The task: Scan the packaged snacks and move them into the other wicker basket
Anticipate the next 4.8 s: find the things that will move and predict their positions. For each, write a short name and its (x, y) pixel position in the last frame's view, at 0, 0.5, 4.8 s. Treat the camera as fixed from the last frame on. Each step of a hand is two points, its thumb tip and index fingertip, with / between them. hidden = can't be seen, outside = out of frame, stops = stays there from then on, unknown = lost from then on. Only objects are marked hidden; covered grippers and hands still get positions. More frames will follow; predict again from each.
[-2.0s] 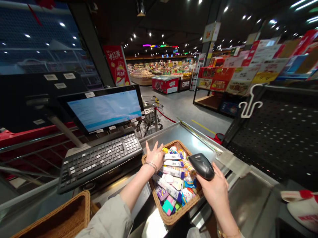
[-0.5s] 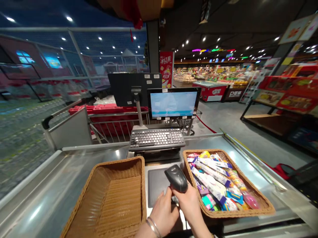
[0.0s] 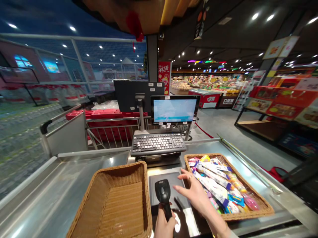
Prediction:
black barcode scanner: (163, 193) hidden (173, 185)
wicker basket full of snacks: (225, 186) (225, 186) (118, 201)
empty wicker basket: (117, 204) (117, 204) (231, 186)
right hand: (174, 186)/(176, 179) (182, 142)/(187, 148) (251, 174)/(255, 178)

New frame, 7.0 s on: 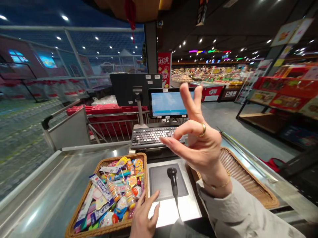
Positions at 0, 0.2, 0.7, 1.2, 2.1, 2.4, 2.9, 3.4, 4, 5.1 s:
black barcode scanner: (172, 176) (172, 176) (173, 174) (169, 175) (165, 181) (162, 180) (164, 175) (167, 174) (165, 172) (158, 171)
white and blue candy stick pack: (109, 170) (109, 170) (109, 170) (109, 170) (109, 170) (109, 170) (109, 170) (113, 171) (129, 158) (145, 152)
left hand: (157, 206)/(159, 192) (159, 207)/(162, 195) (146, 209)/(150, 198) (153, 205)/(156, 191) (159, 177)/(169, 171) (157, 183)/(164, 170) (105, 175)/(111, 165) (107, 173)/(111, 169) (122, 162)/(123, 158) (140, 157)/(140, 154)
right hand: (169, 141)/(175, 145) (167, 160)/(171, 170) (172, 182)/(177, 179) (172, 180)/(173, 176) (167, 186)/(166, 179) (164, 185)/(162, 177) (166, 184)/(165, 175) (169, 183)/(169, 174) (168, 180)/(167, 170) (163, 179)/(160, 169)

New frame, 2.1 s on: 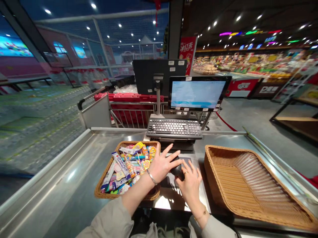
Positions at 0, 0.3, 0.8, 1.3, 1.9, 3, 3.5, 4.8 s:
black barcode scanner: (177, 170) (175, 169) (176, 165) (179, 164) (178, 162) (172, 160) (172, 160) (189, 156)
white and blue candy stick pack: (128, 151) (128, 151) (128, 151) (130, 151) (145, 143) (161, 140) (161, 140) (174, 138)
left hand: (173, 165)/(184, 161) (170, 170)/(179, 160) (124, 154)/(129, 146) (126, 152)/(129, 150) (138, 145)/(140, 142) (155, 144)/(156, 141) (155, 144)/(156, 141) (167, 142)/(168, 139)
right hand: (179, 175)/(179, 168) (176, 173)/(175, 166) (179, 173)/(178, 165) (181, 172)/(182, 164) (181, 170)/(181, 161) (176, 168)/(175, 158) (177, 168)/(174, 159) (192, 166)/(192, 158)

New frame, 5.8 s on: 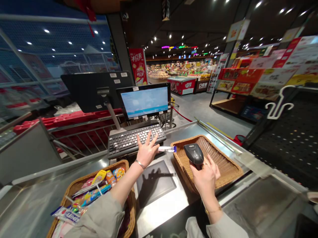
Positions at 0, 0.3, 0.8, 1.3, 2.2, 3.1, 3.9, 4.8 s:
black barcode scanner: (194, 155) (203, 155) (212, 156) (217, 156) (205, 155) (161, 165) (147, 177) (148, 169)
white and blue candy stick pack: (167, 149) (177, 153) (192, 162) (192, 167) (189, 172) stops
yellow wrapped lollipop: (112, 218) (112, 218) (112, 218) (112, 218) (112, 218) (112, 218) (112, 218) (118, 180)
left hand: (159, 150)/(160, 147) (170, 150)/(171, 147) (186, 155)/(189, 153) (189, 160)/(192, 153) (180, 170)/(178, 157) (105, 193)/(107, 178) (112, 216)/(115, 207) (116, 183)/(113, 182)
right hand: (192, 162)/(195, 158) (200, 162)/(203, 159) (210, 162)/(213, 160) (215, 161)/(218, 160) (205, 162)/(207, 162) (160, 173)/(163, 169) (147, 186)/(150, 179) (148, 177)/(151, 173)

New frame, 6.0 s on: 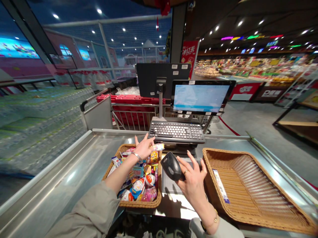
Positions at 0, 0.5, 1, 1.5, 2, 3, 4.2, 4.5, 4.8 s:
black barcode scanner: (172, 167) (176, 165) (195, 161) (214, 165) (235, 172) (272, 186) (221, 163) (209, 160) (198, 158)
yellow wrapped lollipop: (158, 147) (159, 147) (167, 148) (183, 150) (198, 155) (219, 171) hidden hidden (229, 193)
left hand: (156, 147)/(155, 147) (157, 147)/(158, 144) (166, 148)/(161, 149) (181, 149)/(178, 149) (197, 153)/(194, 153) (222, 166)/(220, 164) (186, 160)/(191, 147) (175, 160)/(180, 147) (165, 161)/(169, 149)
right hand: (178, 172)/(175, 164) (180, 170)/(180, 164) (196, 170)/(197, 163) (212, 173)/(215, 169) (231, 177)/(238, 174) (267, 192)/(272, 190) (217, 170)/(221, 168) (206, 168)/(209, 165) (197, 166)/(200, 162)

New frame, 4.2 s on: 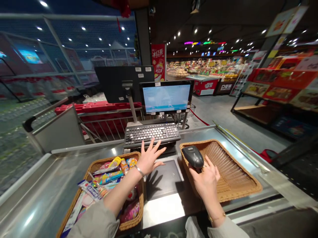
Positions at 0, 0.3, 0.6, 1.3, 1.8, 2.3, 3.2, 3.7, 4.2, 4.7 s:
black barcode scanner: (193, 158) (183, 158) (174, 158) (161, 161) (154, 165) (150, 167) (152, 167) (154, 166) (156, 167) (156, 169)
orange wrapped lollipop: hidden hidden hidden hidden (107, 199) (107, 199) (106, 191) (114, 176) (127, 165) (135, 160)
left hand: (163, 163)/(166, 148) (152, 166)/(155, 152) (143, 170)/(146, 156) (121, 180)/(125, 167) (105, 190)/(112, 177) (104, 199)/(109, 185) (103, 194)/(100, 189) (113, 176)/(111, 174) (123, 164)/(122, 163) (131, 159)/(129, 159)
right hand: (190, 165)/(194, 162) (181, 166)/(184, 162) (174, 166)/(176, 161) (162, 170)/(163, 164) (155, 174)/(155, 168) (151, 176)/(151, 172) (154, 176)/(154, 171) (157, 175)/(156, 170) (161, 176)/(158, 170) (163, 178)/(159, 171)

